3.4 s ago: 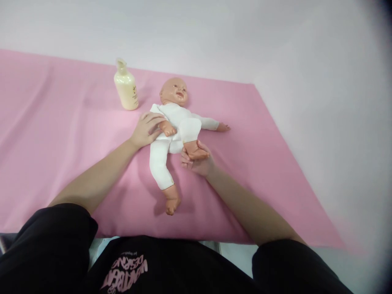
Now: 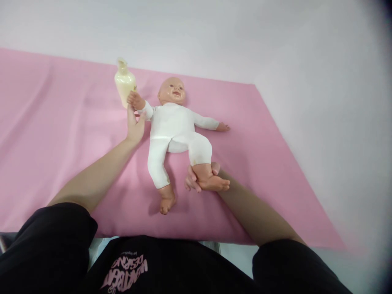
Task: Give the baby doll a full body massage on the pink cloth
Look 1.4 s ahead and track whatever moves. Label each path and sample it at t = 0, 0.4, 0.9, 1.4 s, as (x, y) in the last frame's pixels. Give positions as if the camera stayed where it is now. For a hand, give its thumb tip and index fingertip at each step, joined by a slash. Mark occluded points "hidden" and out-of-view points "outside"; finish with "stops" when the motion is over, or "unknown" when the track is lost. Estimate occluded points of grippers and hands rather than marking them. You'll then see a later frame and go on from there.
left hand: (145, 110)/(139, 101) (162, 128)/(167, 121) (156, 119)/(151, 106) (130, 105)/(128, 107)
right hand: (216, 172)/(193, 178) (195, 142)/(186, 146) (203, 148)/(191, 155) (197, 187)/(182, 187)

